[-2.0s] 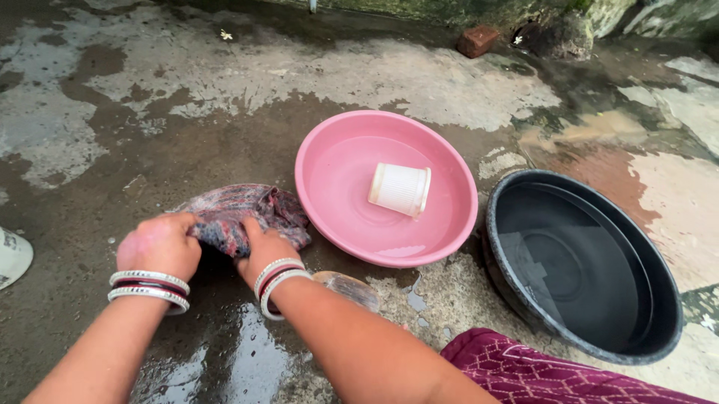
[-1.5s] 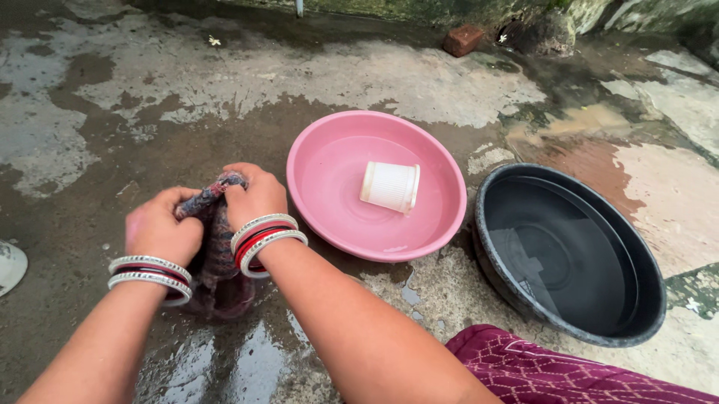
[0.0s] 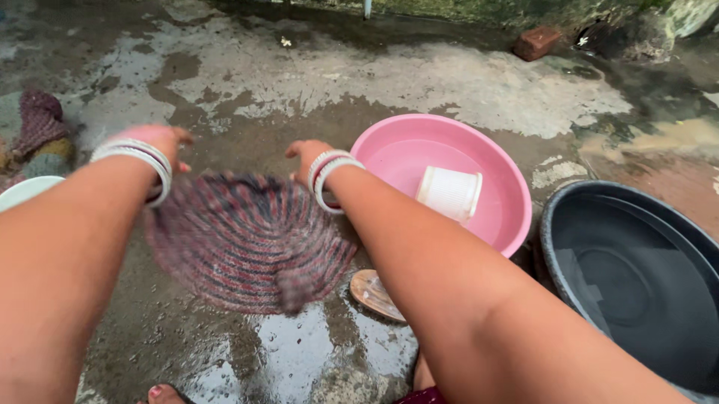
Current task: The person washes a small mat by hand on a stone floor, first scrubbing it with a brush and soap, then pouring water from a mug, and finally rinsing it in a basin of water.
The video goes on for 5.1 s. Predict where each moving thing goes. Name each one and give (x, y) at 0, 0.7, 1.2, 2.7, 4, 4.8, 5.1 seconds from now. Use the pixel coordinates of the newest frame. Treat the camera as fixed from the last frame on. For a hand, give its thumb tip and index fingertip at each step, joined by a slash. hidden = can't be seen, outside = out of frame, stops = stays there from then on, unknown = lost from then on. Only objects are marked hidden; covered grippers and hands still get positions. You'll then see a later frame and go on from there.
red and navy striped knitted mat: (247, 241) (248, 229) (251, 229) (251, 233) (298, 263) (290, 271) (298, 266)
oval wooden scrub brush: (380, 296) (380, 296) (380, 296) (363, 265) (243, 283) (307, 228) (213, 296)
left hand: (185, 172)/(192, 139) (279, 266)/(278, 232) (297, 269)/(297, 241) (234, 273)/(257, 251) (237, 306)/(225, 263) (232, 333)/(214, 270) (227, 338)/(201, 266)
right hand: (292, 177)/(288, 153) (361, 211)/(361, 199) (408, 224)/(400, 232) (361, 299)/(369, 252) (255, 315)/(259, 269) (312, 249)/(327, 227) (250, 318)/(242, 273)

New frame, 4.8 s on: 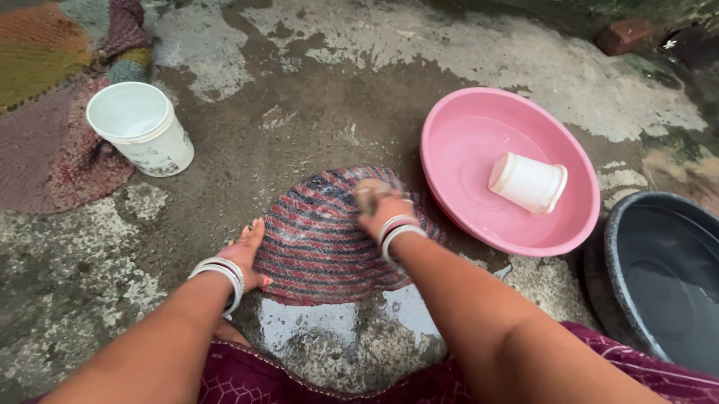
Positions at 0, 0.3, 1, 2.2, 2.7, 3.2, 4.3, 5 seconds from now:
red and navy striped knitted mat: (331, 236) (342, 232) (328, 237) (333, 236) (333, 235) (332, 235) (328, 234) (289, 222)
oval wooden scrub brush: (373, 198) (276, 249) (336, 184) (362, 219) (376, 216) (369, 220) (378, 225) (287, 234)
left hand: (268, 283)/(258, 218) (263, 288)/(247, 211) (257, 282)/(243, 209) (244, 279)/(274, 223) (248, 282)/(274, 224) (246, 281)/(273, 223) (249, 265)/(266, 235) (265, 257)/(258, 214)
right hand: (361, 219)/(377, 200) (291, 273)/(289, 227) (327, 211)/(340, 175) (350, 243)/(370, 211) (363, 237)/(382, 202) (358, 244)/(375, 205) (371, 250)/(379, 210) (293, 256)/(305, 214)

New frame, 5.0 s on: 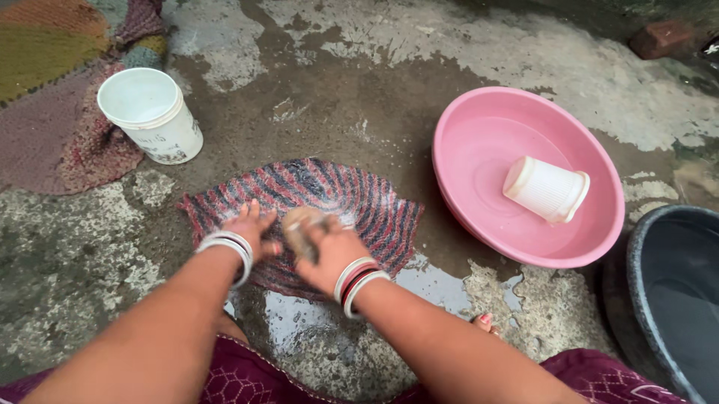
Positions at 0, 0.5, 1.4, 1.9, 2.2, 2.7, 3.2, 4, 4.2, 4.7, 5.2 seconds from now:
oval wooden scrub brush: (302, 230) (308, 241) (369, 198) (365, 195) (271, 254) (308, 240) (330, 238) (380, 221) (343, 258) (339, 257) (353, 246)
left hand: (279, 251)/(275, 208) (255, 266)/(280, 212) (245, 255)/(279, 209) (247, 258)/(272, 206) (253, 256)/(271, 206) (251, 258)/(274, 206) (248, 256)/(272, 209) (319, 273)/(334, 220) (306, 267)/(335, 220) (306, 244)/(331, 219) (315, 237)/(329, 219)
right hand: (307, 253)/(321, 212) (311, 272)/(316, 229) (355, 214)/(373, 185) (349, 212)/(371, 184) (278, 279)/(288, 233) (305, 275)/(316, 235) (326, 269)/(335, 231) (372, 249)/(383, 210) (348, 299)/(339, 246) (344, 294)/(351, 250) (355, 279)/(377, 227)

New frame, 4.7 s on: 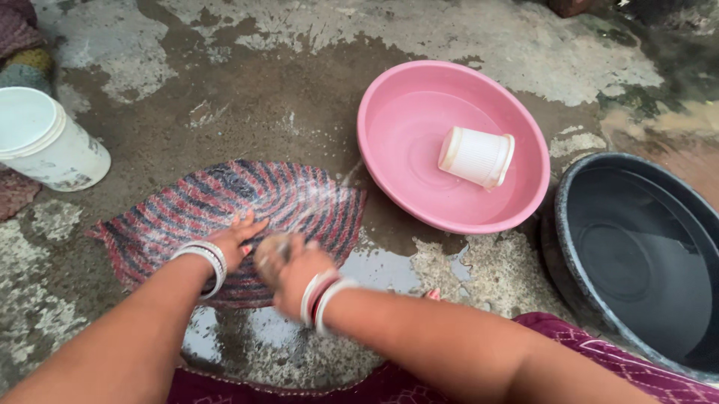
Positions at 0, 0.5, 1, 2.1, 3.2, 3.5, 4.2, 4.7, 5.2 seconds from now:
red and navy striped knitted mat: (230, 227) (230, 229) (223, 228) (211, 224) (197, 223) (197, 224) (197, 224) stops
oval wooden scrub brush: (274, 259) (287, 245) (316, 218) (322, 192) (262, 270) (304, 222) (269, 253) (275, 240) (299, 225)
left hand: (246, 252)/(268, 220) (254, 243)/(267, 220) (259, 240)/(264, 221) (247, 277)/(258, 239) (242, 280)/(236, 224) (246, 283)/(237, 224) unknown
right hand: (286, 296)/(288, 249) (295, 279)/(311, 221) (311, 250)/(322, 215) (313, 206)/(326, 178) (277, 311)/(258, 264) (297, 256)/(302, 215) (282, 281)/(294, 248) (280, 270)/(286, 230) (301, 261)/(298, 220)

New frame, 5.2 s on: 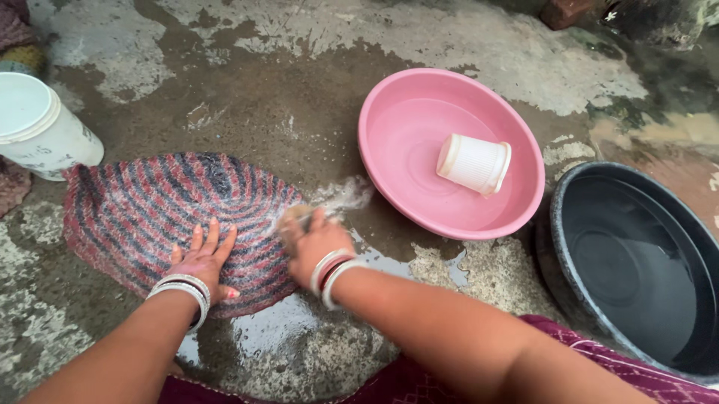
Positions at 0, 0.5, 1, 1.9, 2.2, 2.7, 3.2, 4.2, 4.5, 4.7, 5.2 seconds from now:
red and navy striped knitted mat: (189, 228) (186, 229) (187, 225) (190, 221) (190, 224) (193, 221) (197, 219) (194, 222) (195, 224) (197, 226) (198, 210)
oval wooden scrub brush: (297, 227) (320, 215) (317, 213) (273, 236) (339, 209) (291, 243) (266, 256) (269, 234) (322, 206) (329, 198) (322, 191)
left hand: (235, 295)/(235, 227) (234, 296)/(233, 228) (235, 293)/(235, 227) (238, 290)/(235, 224) (237, 290)/(234, 225) (238, 291)/(234, 223) (238, 288)/(237, 220) (238, 289)/(232, 222) (238, 293)/(224, 224) (243, 293)/(231, 233) (205, 263)/(229, 237)
right hand: (298, 263)/(296, 222) (308, 242)/(313, 205) (309, 239)/(313, 202) (279, 269)/(279, 233) (334, 236)/(342, 201) (306, 276)/(294, 238) (279, 294)/(254, 253) (271, 261)/(276, 223) (314, 220)/(328, 189) (321, 215)/(333, 183) (316, 201)/(335, 174)

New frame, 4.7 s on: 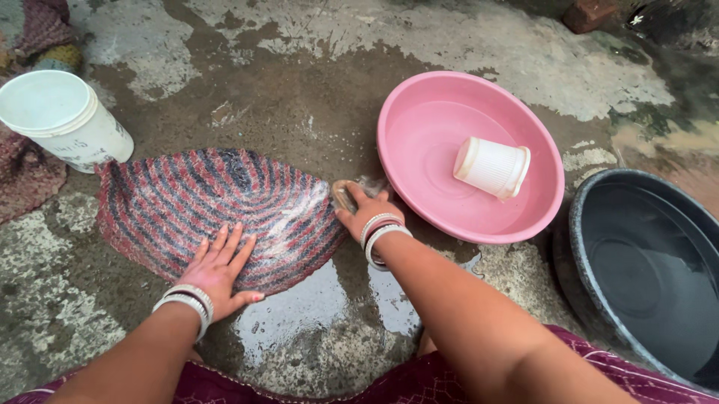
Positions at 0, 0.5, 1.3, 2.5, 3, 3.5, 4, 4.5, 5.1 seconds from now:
red and navy striped knitted mat: (221, 221) (222, 206) (261, 231) (282, 239) (284, 240) (285, 241) (288, 237) stops
oval wooden scrub brush: (348, 199) (343, 191) (339, 178) (335, 172) (283, 180) (230, 196) (204, 212) (225, 258) (236, 272)
left hand: (263, 288)/(253, 229) (227, 257)/(250, 233) (324, 247)/(313, 241) (238, 290)/(189, 202) (241, 287)/(174, 222) (242, 290)/(177, 227) (239, 291)/(182, 228) (234, 295)/(205, 223) (219, 301)/(206, 222)
right hand: (341, 215)/(352, 183) (336, 201)/(355, 175) (331, 190)/(346, 160) (323, 193)/(335, 164) (277, 208)/(305, 172) (240, 231)/(233, 196) (215, 243)/(209, 209) (243, 288)/(248, 243) (251, 301)/(243, 254)

